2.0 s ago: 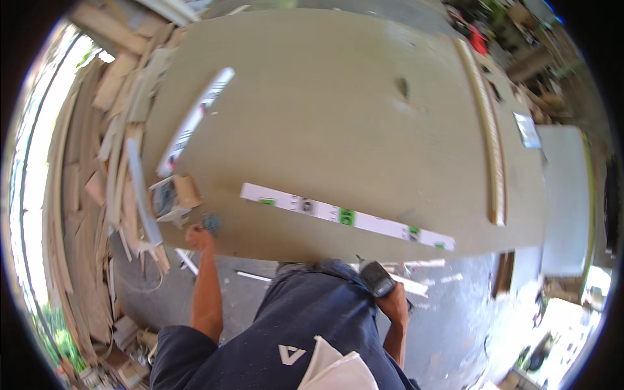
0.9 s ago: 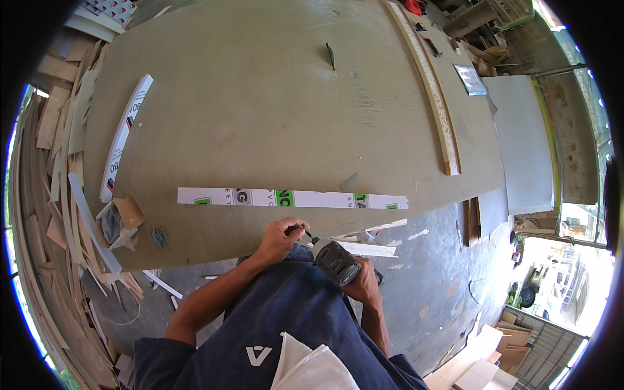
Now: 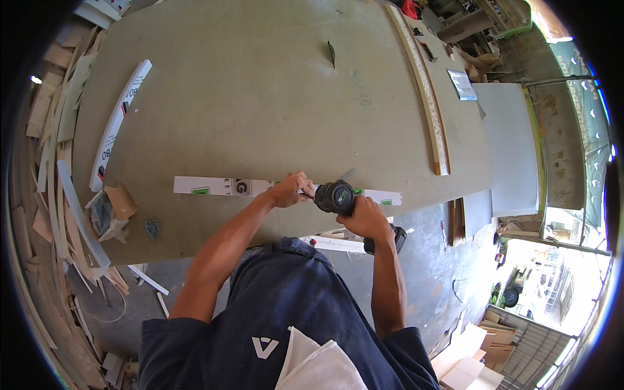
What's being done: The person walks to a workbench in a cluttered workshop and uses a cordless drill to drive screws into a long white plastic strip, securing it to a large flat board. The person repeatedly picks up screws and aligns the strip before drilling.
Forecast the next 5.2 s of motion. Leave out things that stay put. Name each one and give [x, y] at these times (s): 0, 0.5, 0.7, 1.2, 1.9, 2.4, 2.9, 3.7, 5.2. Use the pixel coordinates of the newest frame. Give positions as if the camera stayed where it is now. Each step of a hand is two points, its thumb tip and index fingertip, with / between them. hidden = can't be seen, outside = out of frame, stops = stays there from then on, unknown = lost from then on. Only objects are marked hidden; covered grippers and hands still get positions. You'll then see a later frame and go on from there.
left hand: [308, 203]/[313, 201] [310, 199]/[313, 197] [309, 199]/[313, 196] [306, 200]/[311, 198] [311, 205]/[313, 202] [309, 204]/[310, 203] [299, 203]/[302, 183] stops

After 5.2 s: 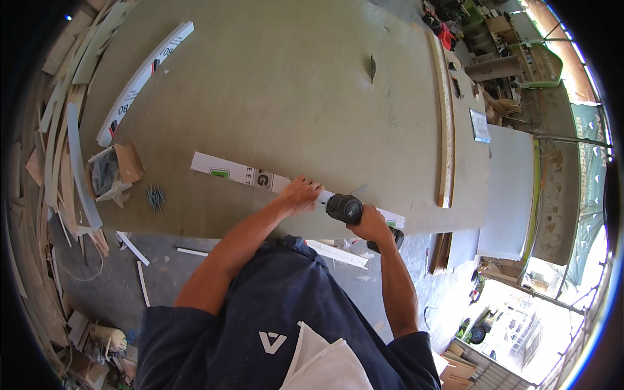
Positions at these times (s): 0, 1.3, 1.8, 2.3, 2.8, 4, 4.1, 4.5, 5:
black cordless drill: [346, 210] [322, 249] [315, 246] [312, 250] [308, 255] [302, 211] [300, 208] [298, 204] [293, 191]
long white plastic strip with green print: [297, 189] [301, 191] [301, 191] [301, 191] [301, 191] [301, 191] [301, 191] [301, 191] [285, 186]
small metal screw: hidden hidden hidden hidden [238, 197] [275, 210] [275, 209] [274, 208] [265, 190]
left hand: [313, 207]/[318, 189] [187, 148]/[184, 145] [157, 208]/[153, 208] [155, 201]/[154, 198] [238, 201]/[240, 196] [271, 196]/[279, 196] [271, 196]/[279, 195] [271, 194]/[279, 194] [266, 190]/[270, 184]
right hand: [350, 227]/[356, 217] [322, 257]/[323, 242] [317, 256]/[316, 240] [313, 259]/[312, 244] [306, 266]/[309, 242] [310, 228]/[314, 208] [309, 223]/[313, 210] [306, 219]/[315, 212] [299, 207]/[309, 199]

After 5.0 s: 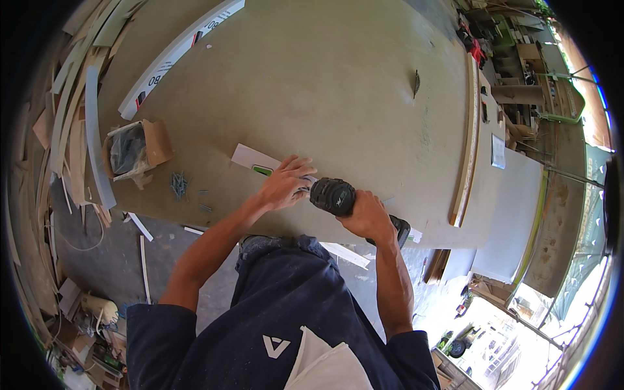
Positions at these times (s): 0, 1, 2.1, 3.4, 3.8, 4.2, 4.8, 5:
black cordless drill: [334, 197] [336, 199] [338, 202] [338, 200] [338, 201] [340, 201] [365, 241] [361, 260]
long white plastic strip with green print: [317, 185] [319, 184] [321, 186] [324, 188] [324, 187] [324, 185] [331, 193] [333, 193]
left hand: [303, 190]/[309, 185] [305, 195]/[305, 193] [301, 192]/[313, 175] [304, 191]/[317, 175] [305, 187]/[316, 177] [305, 187]/[316, 177] [306, 189]/[302, 168] [274, 174]/[265, 143]
right hand: [340, 215]/[348, 207] [344, 217]/[349, 207] [346, 218]/[351, 208] [347, 216]/[351, 206] [347, 216]/[349, 205] [349, 214]/[348, 203] [364, 255]/[370, 238] [358, 274]/[363, 258]

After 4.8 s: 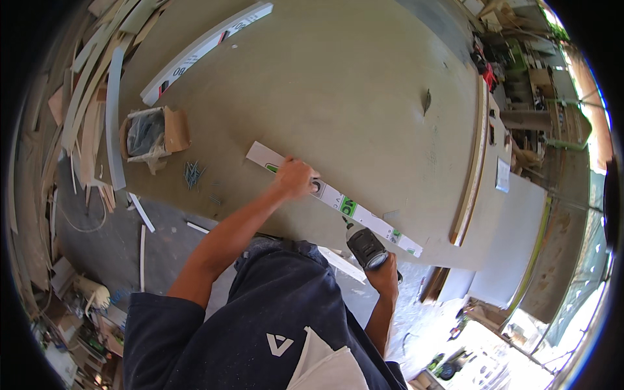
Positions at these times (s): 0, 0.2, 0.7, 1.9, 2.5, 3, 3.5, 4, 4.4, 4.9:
black cordless drill: [367, 248] [361, 267] [360, 267] [338, 252] [335, 216] [346, 175] [314, 167] [301, 160] [288, 150] [284, 152]
small metal screw: hidden hidden hidden [215, 185] [248, 156] [254, 153] [255, 154] stops
left hand: [314, 193]/[312, 173] [285, 175]/[279, 145] [204, 167]/[207, 160] [215, 202]/[216, 198] [251, 158]/[250, 154] [263, 155]/[264, 152] [264, 155]/[265, 153] [263, 156]/[264, 153] stops
right hand: [365, 262]/[372, 245] [357, 280]/[364, 266] [356, 277]/[358, 262] [335, 265]/[336, 247] [331, 238]/[347, 220] [346, 200]/[353, 185] [325, 192]/[331, 181] [315, 184]/[320, 175] [303, 175]/[310, 168] [301, 175]/[304, 164]

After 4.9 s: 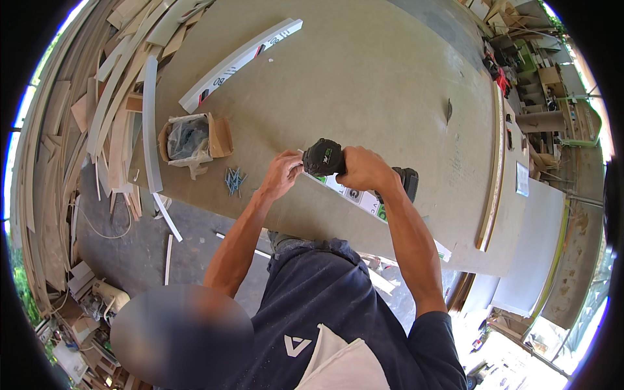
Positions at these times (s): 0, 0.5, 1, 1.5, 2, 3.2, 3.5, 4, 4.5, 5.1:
black cordless drill: [327, 159] [322, 158] [320, 158] [324, 160] [336, 165] [350, 170] [350, 169] [356, 167] [413, 153] [398, 166]
long white plastic strip with green print: [368, 203] [368, 203] [368, 203] [368, 203] [363, 200] [365, 204] [365, 202] [369, 205] [364, 207] [378, 229]
left hand: [302, 168]/[307, 162] [300, 168]/[304, 161] [297, 167]/[298, 162] [297, 156]/[299, 149] [313, 158]/[310, 157] [321, 159]/[314, 160] [322, 159]/[315, 160] [321, 161]/[315, 156] [303, 177]/[306, 161] [300, 208]/[309, 181]
right hand: [344, 180]/[345, 170] [344, 178]/[344, 168] [342, 177]/[343, 166] [343, 177]/[344, 167] [348, 180]/[348, 168] [357, 182]/[353, 171] [358, 183]/[354, 171] [362, 180]/[360, 170] [396, 157]/[402, 152] [393, 177]/[400, 167]

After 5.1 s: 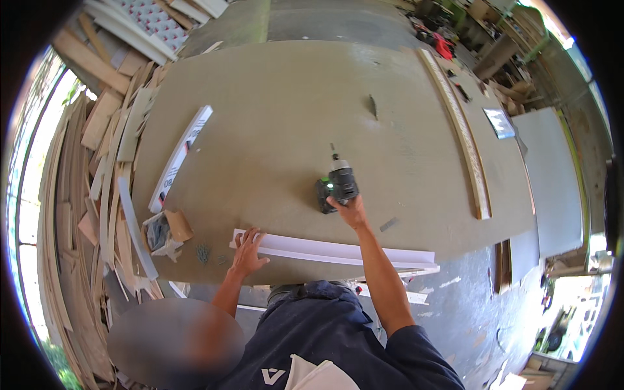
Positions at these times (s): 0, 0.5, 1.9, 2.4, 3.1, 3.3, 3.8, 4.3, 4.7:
black cordless drill: [339, 185] [334, 185] [343, 187] [350, 189] [350, 192] [342, 191] [370, 225] [397, 258] [401, 258]
long white plastic strip with green print: [333, 253] [330, 255] [233, 140] [239, 133] stops
shorter white plastic strip with red and black print: [178, 158] [178, 158] [178, 158] [178, 158] [192, 138] [212, 156] [301, 213] [303, 242] [298, 245]
left hand: [266, 260]/[263, 235] [275, 261]/[273, 239] [232, 179]/[226, 185] [190, 165]/[176, 165] [165, 168]/[170, 171] [201, 196]/[199, 190] [266, 258]/[256, 249] [269, 259]/[267, 241] [274, 260]/[268, 234]
right hand: [329, 199]/[334, 186] [357, 269]/[359, 244] [332, 186]/[349, 158] [335, 188]/[350, 161] [363, 188]/[359, 169] [341, 202]/[343, 184] [360, 223]/[367, 217] [389, 260]/[396, 249] [388, 264]/[397, 248]

